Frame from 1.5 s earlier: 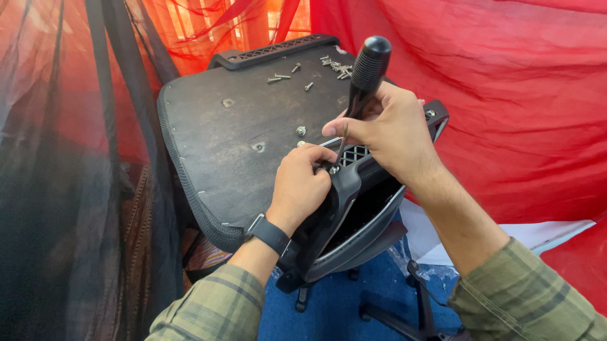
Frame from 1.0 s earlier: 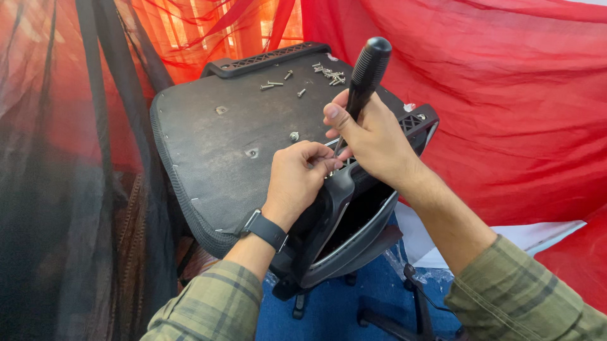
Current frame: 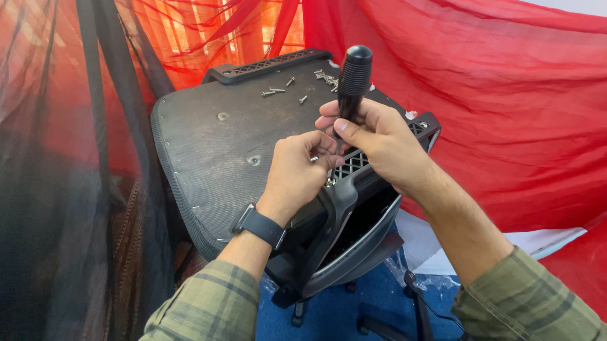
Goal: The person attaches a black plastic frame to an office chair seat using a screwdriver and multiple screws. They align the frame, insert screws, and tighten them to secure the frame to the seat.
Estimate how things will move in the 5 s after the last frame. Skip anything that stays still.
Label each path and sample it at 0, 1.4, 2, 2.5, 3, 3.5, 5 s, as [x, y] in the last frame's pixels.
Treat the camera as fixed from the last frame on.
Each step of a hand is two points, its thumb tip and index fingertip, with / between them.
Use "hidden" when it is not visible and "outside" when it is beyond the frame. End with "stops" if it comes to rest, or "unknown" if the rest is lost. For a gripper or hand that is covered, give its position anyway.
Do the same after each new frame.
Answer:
large black-handled screwdriver: [349, 102] [346, 106] [352, 105] [357, 107] [345, 102] [351, 102] [364, 101]
right hand: [338, 124]/[325, 114] [337, 131]/[324, 111] [329, 130]/[325, 117] [331, 138]/[340, 114] [336, 132]/[332, 110] [331, 127]/[330, 113] [333, 121]/[347, 105]

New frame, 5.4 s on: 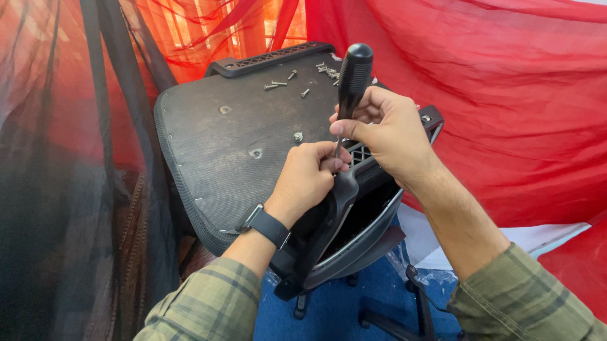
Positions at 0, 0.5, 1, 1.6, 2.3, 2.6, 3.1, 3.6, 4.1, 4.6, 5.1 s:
right hand: [337, 127]/[340, 110] [345, 118]/[335, 99] [329, 130]/[344, 113] [328, 136]/[336, 115] [335, 128]/[344, 107] [332, 125]/[334, 110] [331, 134]/[343, 116] [343, 135]/[330, 116] [343, 136]/[329, 118] [333, 135]/[336, 119] [339, 135]/[326, 117]

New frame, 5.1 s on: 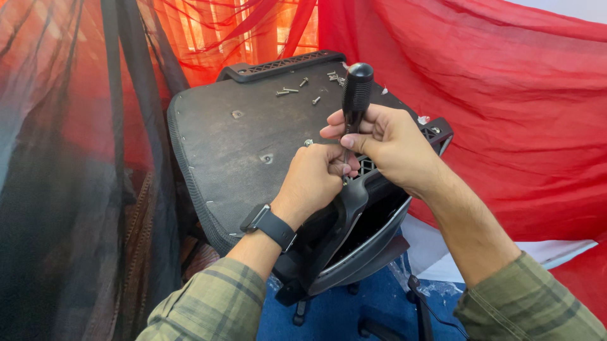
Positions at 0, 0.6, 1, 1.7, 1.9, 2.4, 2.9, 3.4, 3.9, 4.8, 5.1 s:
large black-handled screwdriver: [354, 112] [355, 110] [355, 111] [359, 108] [353, 108] [355, 112] [367, 113] [369, 117] [418, 117] [426, 132] [424, 130]
black plastic lattice armrest frame: [359, 188] [359, 188] [359, 188] [359, 188] [359, 188] [359, 188] [359, 188] [359, 188] [359, 188] [374, 180] [375, 179]
left hand: [345, 169]/[352, 165] [344, 169]/[353, 167] [338, 173]/[350, 171] [340, 167]/[351, 169] [337, 170]/[347, 168] [364, 221]/[345, 161] [357, 218]/[344, 163] [357, 219]/[344, 162] [354, 218]/[339, 163] [356, 222]/[345, 165] [347, 220]/[342, 165]
right hand: [346, 140]/[333, 122] [338, 141]/[342, 124] [350, 144]/[336, 129] [345, 135]/[346, 119] [342, 137]/[345, 123] [341, 138]/[356, 124] [341, 137]/[350, 125] [338, 135]/[352, 129] [389, 107]/[385, 135] [429, 156]/[421, 132] [430, 163]/[422, 138]

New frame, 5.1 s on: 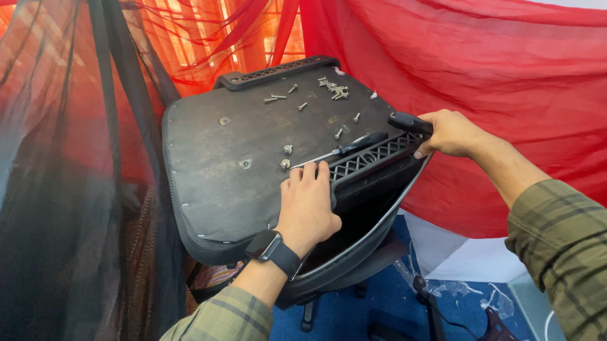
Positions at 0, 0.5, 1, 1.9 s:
large black-handled screwdriver: [412, 125] [416, 148] [390, 173] [376, 181]
black office chair seat: [264, 148] [286, 141] [282, 131] [267, 130]
black plastic lattice armrest frame: [358, 177] [350, 182] [310, 184] [291, 186]
short bolt with washer: [285, 164] [285, 164] [256, 147] hidden
left hand: [330, 220]/[323, 164] [306, 208]/[308, 165] [244, 145]/[248, 135] [264, 133]/[256, 127]
right hand: [420, 158]/[411, 133] [416, 183]/[417, 159] [387, 203]/[388, 172] [364, 215]/[371, 187]

